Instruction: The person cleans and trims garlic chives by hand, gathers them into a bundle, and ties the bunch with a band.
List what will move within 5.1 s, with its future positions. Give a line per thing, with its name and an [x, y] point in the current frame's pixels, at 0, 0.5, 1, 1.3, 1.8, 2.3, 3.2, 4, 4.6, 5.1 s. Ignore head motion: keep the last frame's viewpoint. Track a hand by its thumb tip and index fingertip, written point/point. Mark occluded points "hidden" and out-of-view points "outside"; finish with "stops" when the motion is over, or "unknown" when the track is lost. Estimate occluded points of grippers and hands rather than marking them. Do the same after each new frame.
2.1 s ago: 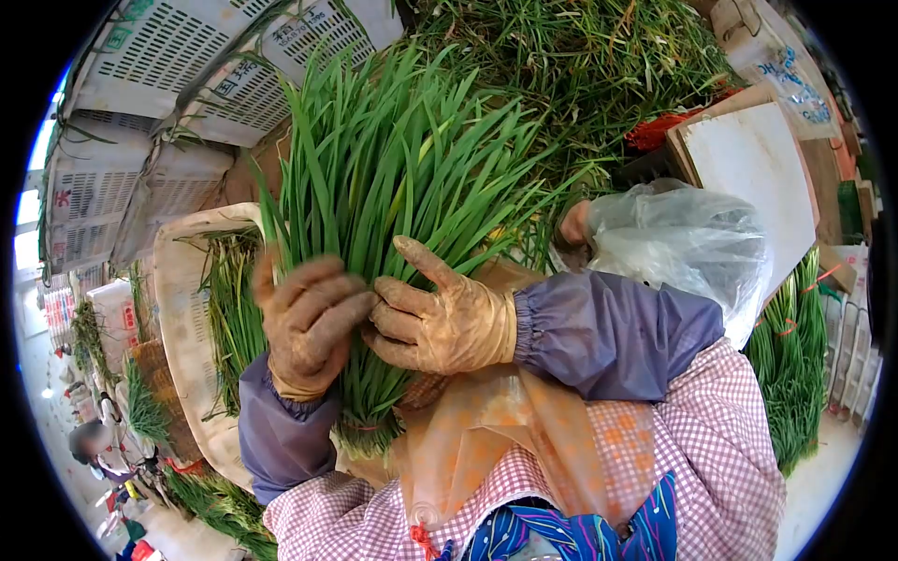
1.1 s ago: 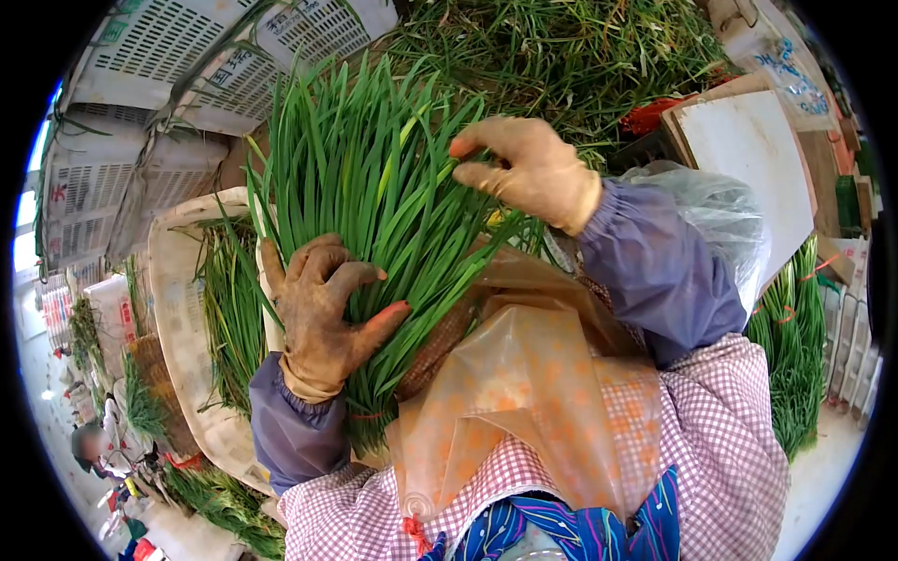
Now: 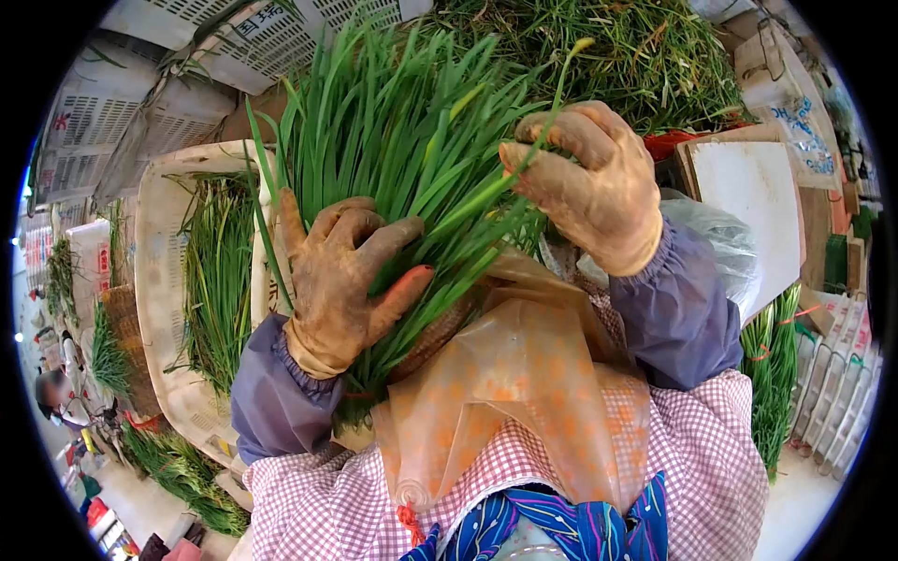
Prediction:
bundle of green garlic chives: [390, 196] [387, 207] [392, 212] [391, 214] [388, 215] [391, 200] [403, 189] [406, 204] [407, 219] [385, 197]
left hand: [418, 274]/[409, 223] [404, 265]/[400, 252] [419, 282]/[417, 267] [415, 272]/[408, 262] [435, 276]/[425, 264] [435, 274]/[437, 254] [418, 298]/[422, 278] [409, 250]/[424, 224] [421, 263]/[427, 254] [412, 258]/[414, 238]
right hand: [526, 179]/[512, 147] [514, 199]/[512, 192] [524, 169]/[506, 182] [511, 169]/[491, 187] [532, 216]/[495, 209] [481, 250]/[479, 260] [466, 127]/[468, 117] [547, 217]/[559, 200] [535, 198]/[527, 167] [435, 249]/[444, 254]

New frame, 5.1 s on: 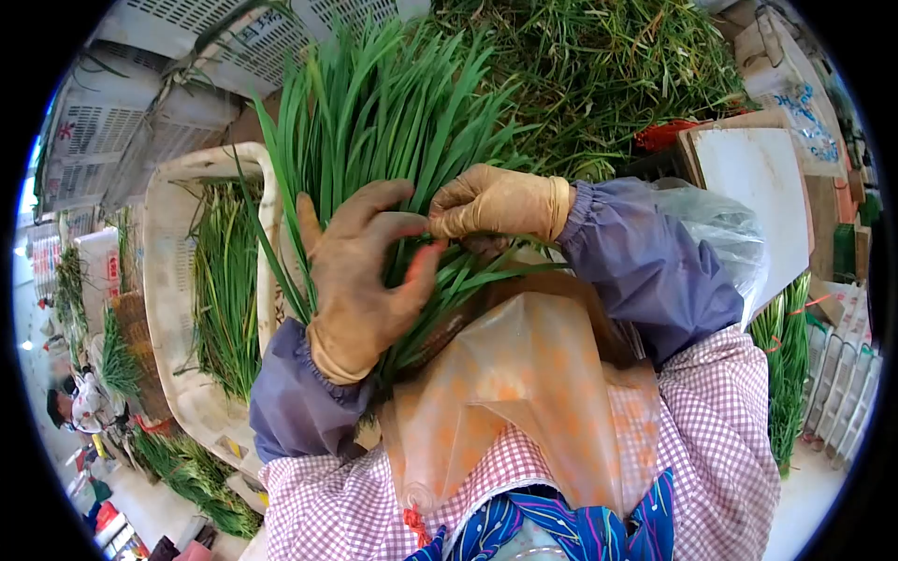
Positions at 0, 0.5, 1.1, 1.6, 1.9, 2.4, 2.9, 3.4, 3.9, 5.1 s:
bundle of green garlic chives: [382, 189] [386, 192] [386, 204] [370, 192] [383, 189] [375, 180] [381, 200] [386, 206] [384, 208] [412, 195]
left hand: [410, 250]/[412, 229] [396, 237]/[390, 203] [393, 248]/[397, 202] [346, 236]/[350, 188] [365, 215]/[339, 169] [349, 211]/[322, 169] [334, 227]/[343, 214] [388, 242]/[351, 211] [389, 238]/[355, 212] [397, 221]/[355, 179]
right hand: [435, 241]/[445, 246] [421, 221]/[426, 230] [422, 243]/[427, 233] [407, 239]/[411, 230] [421, 242]/[427, 234] [370, 218]/[361, 199] [407, 251]/[393, 229] [431, 208]/[424, 195] [426, 172]/[419, 153] [543, 65]/[548, 38]

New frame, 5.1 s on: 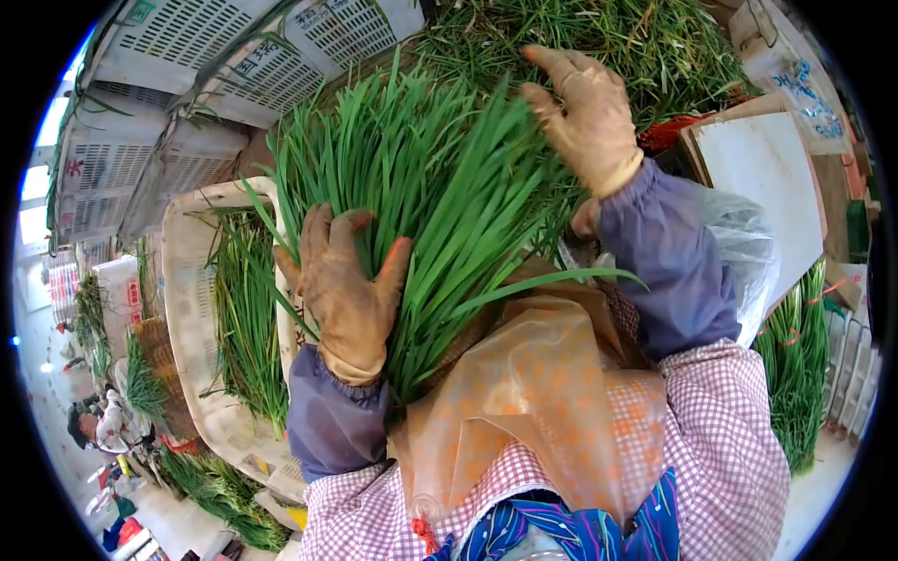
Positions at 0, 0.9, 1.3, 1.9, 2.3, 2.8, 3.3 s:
bundle of green garlic chives: [414, 224] [383, 245] [418, 265] [400, 262] [404, 241] [410, 240] [413, 239]
left hand: [402, 250]/[358, 213] [361, 263]/[310, 214] [242, 428]/[205, 366] [356, 249]/[343, 208] [358, 255]/[347, 218] [378, 266]/[359, 223] [374, 262]/[353, 222]
right hand: [529, 83]/[531, 53] [447, 326]/[410, 235] [464, 327]/[433, 252] [474, 322]/[431, 229] [574, 230]/[551, 159] [426, 217]/[433, 199] [440, 235]/[440, 231]

